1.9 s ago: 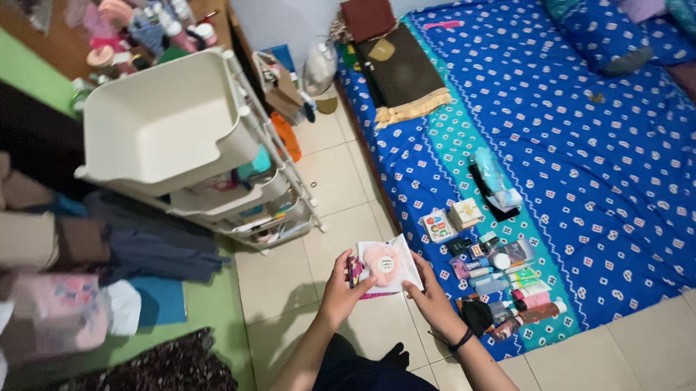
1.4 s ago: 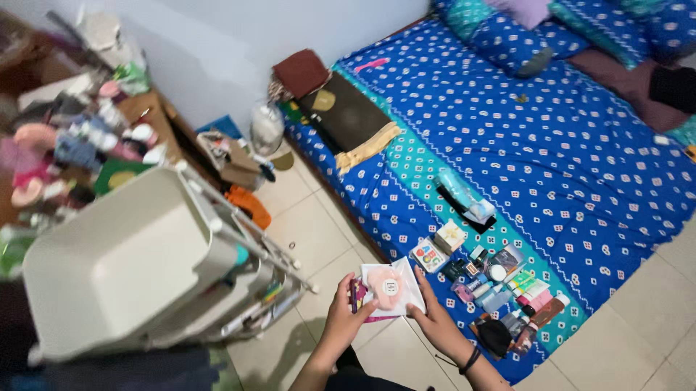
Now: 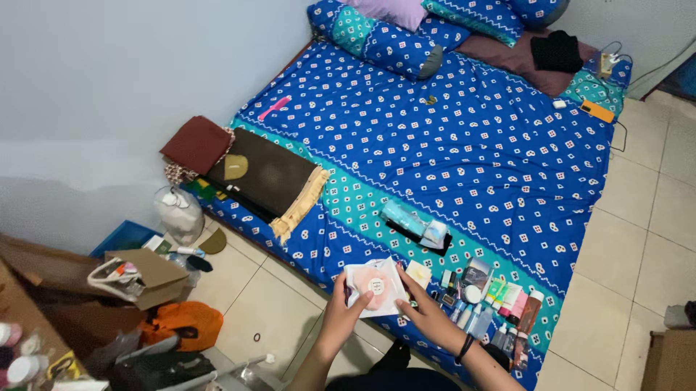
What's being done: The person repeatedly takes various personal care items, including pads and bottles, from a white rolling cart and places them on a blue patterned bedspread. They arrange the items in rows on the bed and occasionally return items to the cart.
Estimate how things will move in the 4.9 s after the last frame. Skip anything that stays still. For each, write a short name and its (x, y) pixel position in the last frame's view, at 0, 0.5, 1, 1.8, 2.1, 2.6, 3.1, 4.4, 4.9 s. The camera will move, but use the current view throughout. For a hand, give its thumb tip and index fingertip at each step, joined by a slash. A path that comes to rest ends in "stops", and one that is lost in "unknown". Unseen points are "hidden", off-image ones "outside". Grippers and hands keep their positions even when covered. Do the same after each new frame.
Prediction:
stack of white and pink sachets: (375, 288) (385, 254) (371, 227) (375, 242) (375, 244) (366, 244) (368, 243) (379, 222) (379, 222)
left hand: (370, 294)/(352, 270) (376, 259)/(358, 236) (361, 227)/(353, 210) (369, 242)/(364, 231) (371, 246)/(367, 234) (362, 245)/(357, 245) (366, 246)/(353, 247) (381, 224)/(382, 217) (370, 226)/(372, 218)
right hand: (396, 302)/(397, 267) (402, 271)/(413, 239) (384, 242)/(400, 226) (385, 254)/(398, 247) (386, 252)/(396, 246) (391, 254)/(400, 249) (394, 262)/(402, 255) (393, 257)/(404, 245) (386, 246)/(396, 232)

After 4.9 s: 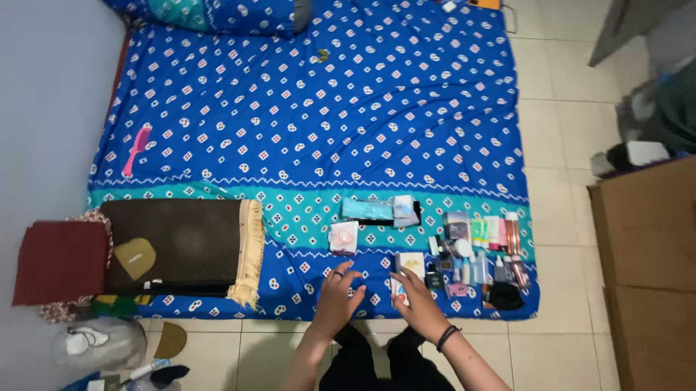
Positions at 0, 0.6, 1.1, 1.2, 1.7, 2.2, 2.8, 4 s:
left hand: (363, 289)/(359, 276) (376, 295)/(372, 279) (428, 312)/(425, 296) (441, 321)/(437, 304) (475, 370)/(463, 350) outside outside outside
right hand: (392, 298)/(392, 274) (409, 310)/(410, 280) (461, 330)/(457, 299) (476, 335)/(470, 303) (510, 359)/(494, 329) outside outside outside

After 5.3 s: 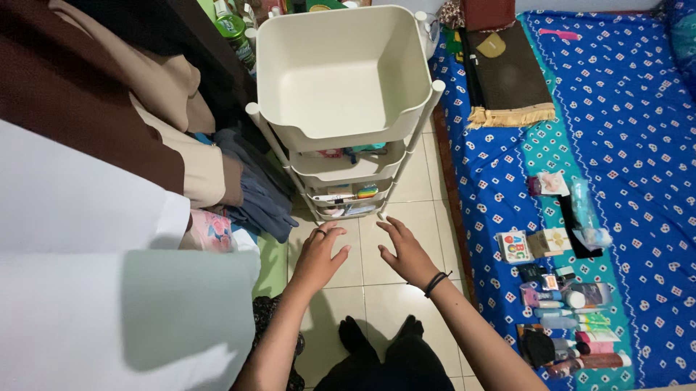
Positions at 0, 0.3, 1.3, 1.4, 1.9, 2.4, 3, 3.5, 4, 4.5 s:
left hand: (348, 249)/(343, 233) (340, 232)/(335, 216) (356, 194)/(353, 178) (358, 188)/(355, 174) (364, 153)/(359, 151) (351, 136)/(346, 141) (354, 123)/(356, 120) (357, 119)/(358, 118) (359, 124)/(359, 124) (357, 138)/(339, 137)
right hand: (379, 248)/(378, 223) (378, 227)/(376, 204) (385, 192)/(385, 178) (383, 187)/(382, 173) (381, 154)/(377, 146) (378, 150)/(373, 144) (374, 157)/(375, 148) (373, 161)/(376, 155) (374, 162)/(378, 157) (382, 161)/(380, 146)

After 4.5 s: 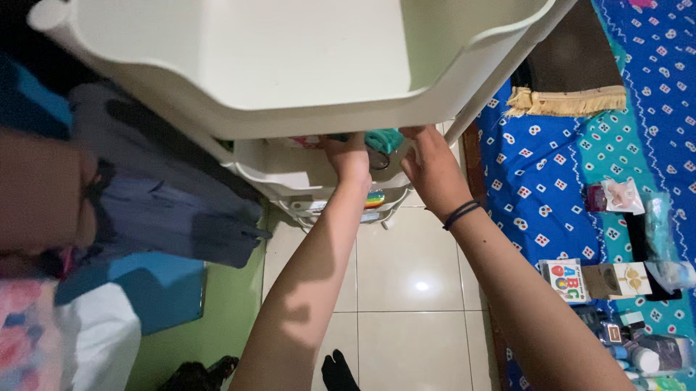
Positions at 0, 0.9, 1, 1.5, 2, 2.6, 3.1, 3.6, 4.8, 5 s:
bundle of turquoise cloth and plastic packs: (380, 142) (364, 186) (370, 208) outside outside hidden hidden hidden outside outside
left hand: (360, 118)/(330, 117) (344, 168)/(320, 151) (348, 184)/(325, 166) (360, 322)/(348, 288) outside outside outside (667, 366)/(640, 331) outside outside
right hand: (406, 163)/(405, 134) (421, 220)/(416, 202) (423, 236)/(422, 220) (467, 362)/(473, 333) outside outside outside outside outside outside

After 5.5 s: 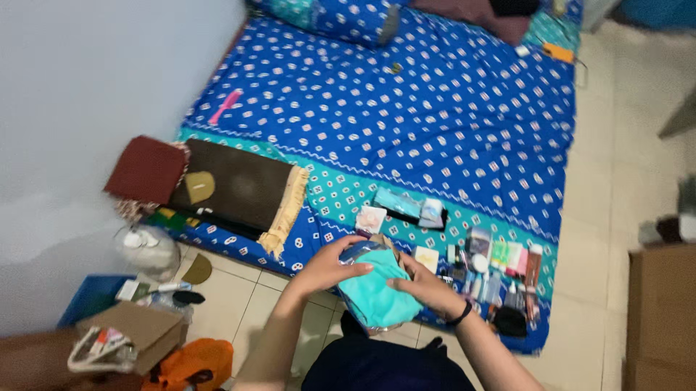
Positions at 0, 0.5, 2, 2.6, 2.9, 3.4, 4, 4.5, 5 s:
bundle of turquoise cloth and plastic packs: (377, 286) (385, 276) (401, 225) (362, 234) (355, 238) (351, 229) (344, 221) stops
left hand: (370, 269)/(365, 241) (370, 259)/(376, 240) (387, 215)/(380, 203) (349, 230)/(343, 219) (345, 235)/(339, 225) (339, 231)/(334, 225) (339, 228)/(336, 226) (328, 232)/(331, 232) (333, 228)/(335, 227)
right hand: (388, 283)/(382, 254) (429, 252)/(405, 254) (408, 241)/(412, 230) (371, 246)/(376, 237) (364, 245)/(369, 236) (374, 241)/(379, 242) (381, 244)/(385, 248) (369, 221)/(374, 230) (360, 221)/(363, 225)

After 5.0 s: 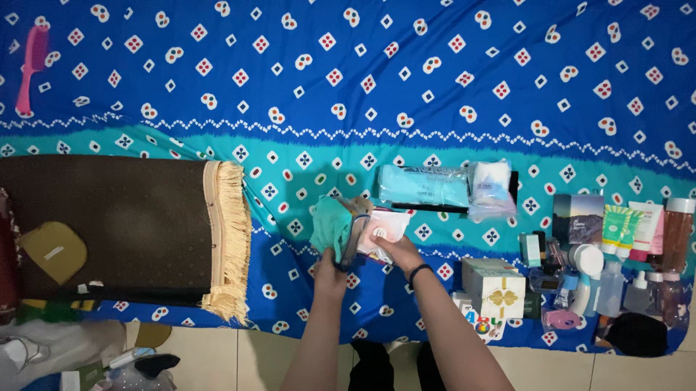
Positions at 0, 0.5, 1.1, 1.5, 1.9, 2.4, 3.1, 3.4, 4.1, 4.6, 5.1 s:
stack of white and pink sachets: (383, 234) (395, 236) (431, 257) (424, 248) (387, 236) (390, 236) (398, 248) stops
bundle of turquoise cloth and plastic packs: (338, 228) (350, 234) (363, 233) (372, 233) hidden hidden hidden hidden hidden hidden hidden
left hand: (329, 248)/(332, 238) (340, 253)/(343, 246) (364, 255)/(353, 246) (378, 256)/(364, 260) (356, 245)/(349, 241) (372, 241)/(356, 232) (368, 291)/(357, 283) (386, 316)/(380, 304) outside outside outside
right hand: (374, 237)/(377, 231) (385, 240)/(389, 235) (423, 266)/(424, 263) (424, 255)/(421, 243) (380, 247)/(402, 228) (387, 249)/(419, 227) (424, 294)/(438, 274) (430, 322)/(434, 301) outside/(534, 351) outside outside

